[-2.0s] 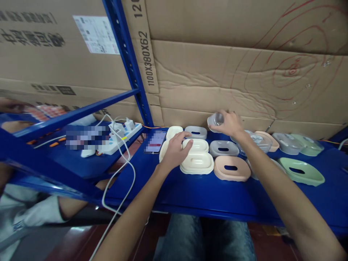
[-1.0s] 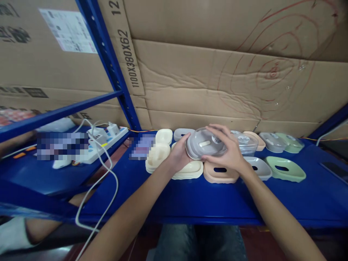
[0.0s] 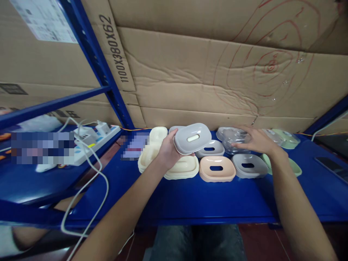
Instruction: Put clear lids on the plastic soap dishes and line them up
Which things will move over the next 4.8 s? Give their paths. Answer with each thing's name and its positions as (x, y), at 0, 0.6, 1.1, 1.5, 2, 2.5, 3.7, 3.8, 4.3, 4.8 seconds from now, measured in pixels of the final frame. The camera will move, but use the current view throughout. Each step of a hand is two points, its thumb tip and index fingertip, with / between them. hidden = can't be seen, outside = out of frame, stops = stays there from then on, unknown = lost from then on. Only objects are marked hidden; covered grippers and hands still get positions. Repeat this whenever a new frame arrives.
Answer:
gray slotted soap dish: (192, 138) (199, 147) (198, 145) (232, 123) (242, 120) (235, 123) (207, 123) (208, 122) (210, 133) (211, 133)
clear plastic lid: (233, 137) (242, 137) stops
cream oval inner tray: (193, 138) (201, 145) (200, 144) (175, 129) (181, 131) (181, 143) stops
left hand: (181, 129)/(189, 128) (187, 133)/(196, 135) (186, 133)/(193, 134) (160, 115)/(174, 122) (177, 125)/(176, 123) (173, 137)/(176, 136) (204, 134)/(202, 119) (203, 133)/(201, 122) (207, 139)/(203, 134) (208, 135)/(206, 137)
right hand: (232, 144)/(233, 128) (200, 166)/(198, 129) (198, 162)/(204, 126) (223, 134)/(245, 108) (227, 132)/(252, 105) (222, 134)/(245, 109) (246, 127)/(233, 116) (253, 124)/(239, 117) (233, 128)/(233, 128) (233, 129)/(235, 130)

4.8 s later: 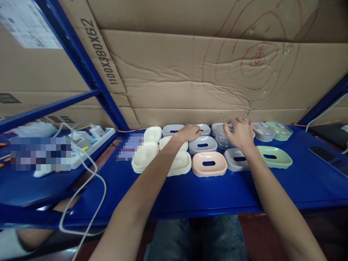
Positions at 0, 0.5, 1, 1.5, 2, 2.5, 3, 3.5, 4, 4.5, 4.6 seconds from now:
green slotted soap dish: (281, 133) (281, 133) (281, 133) (281, 133) (283, 135) (284, 137) (296, 122) (203, 141) (191, 132) (167, 115) (166, 115)
clear plastic lid: (281, 128) (281, 128) (281, 128) (281, 128) (284, 131) (286, 133) (303, 119) (213, 139) (229, 133) (195, 157) (187, 158)
left hand: (202, 132)/(200, 134) (225, 137)/(222, 121) (224, 146)/(229, 125) (225, 146)/(229, 125) (229, 147)/(229, 123) (212, 142)/(210, 125) (201, 138)/(201, 131) (210, 150)/(204, 127) (194, 131)/(189, 124) (171, 115)/(168, 115) (170, 115)/(167, 115)
right hand: (224, 124)/(227, 125) (238, 119)/(236, 120) (234, 125)/(235, 124) (244, 118)/(245, 121) unknown

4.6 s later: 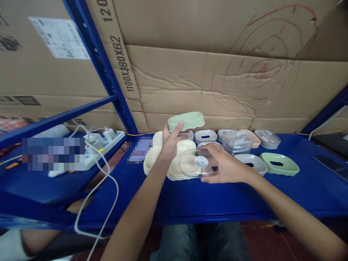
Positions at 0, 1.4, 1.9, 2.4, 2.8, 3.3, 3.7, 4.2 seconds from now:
green slotted soap dish: (186, 121) (197, 130) (204, 133) (201, 132) stops
clear plastic lid: (200, 162) (240, 138) (238, 137) (237, 138) stops
left hand: (185, 121)/(180, 120) (199, 128)/(191, 127) (205, 133)/(197, 127) (205, 131)/(196, 126) stops
right hand: (203, 180)/(197, 152) (245, 146)/(236, 128) (228, 135)/(230, 117) (234, 149)/(231, 129) (234, 146)/(229, 131) (235, 142)/(228, 131) (236, 145)/(229, 131) (234, 148)/(228, 130)

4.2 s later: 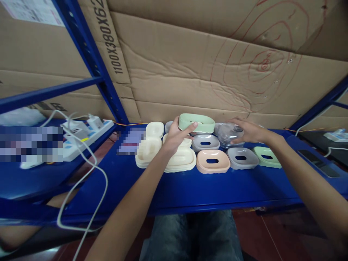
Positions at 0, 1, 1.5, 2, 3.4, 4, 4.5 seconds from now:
green slotted soap dish: (197, 123) (198, 125) (198, 124) (197, 125) (199, 125) (209, 127) (221, 144)
left hand: (200, 122)/(190, 119) (201, 123)/(191, 120) (201, 123)/(191, 120) (201, 122)/(191, 121) (202, 123)/(193, 120) (209, 131)/(202, 122) (199, 127)/(189, 118)

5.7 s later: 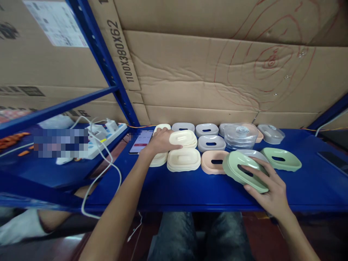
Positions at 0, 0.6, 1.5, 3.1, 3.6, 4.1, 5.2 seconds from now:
green slotted soap dish: (246, 170) (246, 171) (315, 142) (272, 147) stops
gray slotted soap dish: (271, 135) (271, 135) (271, 135) (271, 135) (278, 125) (286, 115) (213, 145)
clear plastic lid: (271, 130) (271, 130) (271, 130) (271, 130) (282, 121) (293, 111) (231, 128)
left hand: (182, 147)/(175, 137) (183, 147)/(178, 135) (184, 140)/(179, 131) (175, 129)/(175, 134) (173, 128)/(175, 133) (191, 132)/(191, 128) (198, 130)/(204, 132)
right hand: (243, 181)/(243, 169) (243, 181)/(243, 168) (311, 152)/(314, 138) (293, 148)/(289, 139) unknown

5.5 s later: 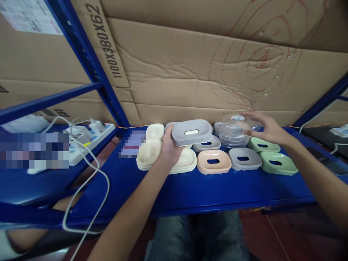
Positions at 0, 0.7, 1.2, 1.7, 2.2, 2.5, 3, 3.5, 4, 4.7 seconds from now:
gray slotted soap dish: (192, 133) (190, 132) (205, 139) (224, 129) (228, 162) (240, 156) (258, 148) (255, 154) (263, 157) (267, 156)
cream oval inner tray: (191, 133) (190, 133) (205, 140) (199, 140) (198, 139) (202, 138) (217, 130) (178, 134) (179, 155) (179, 155)
left hand: (175, 123)/(179, 123) (174, 124)/(178, 123) (190, 126)/(197, 128) (192, 130)/(195, 127) (192, 132)/(191, 125) (191, 128)/(196, 124) (190, 125)/(191, 124) (169, 130)/(165, 123) (168, 149)/(168, 145) (164, 151)/(166, 151)
right hand: (242, 131)/(239, 116) (238, 135)/(234, 120) (208, 161)/(200, 131) (223, 145)/(223, 115) (238, 175)/(215, 142) (259, 163)/(225, 140) (280, 152)/(246, 143) (275, 158)/(242, 145) (281, 162)/(249, 145) (279, 160)/(255, 146)

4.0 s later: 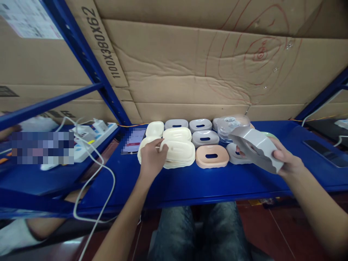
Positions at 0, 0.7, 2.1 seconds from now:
gray slotted soap dish: (256, 149) (261, 148) (266, 123)
left hand: (166, 145)/(167, 142) (163, 147)/(165, 147) (177, 165)/(182, 153)
right hand: (273, 153)/(244, 139) (272, 152)/(251, 140) (259, 122)/(265, 120)

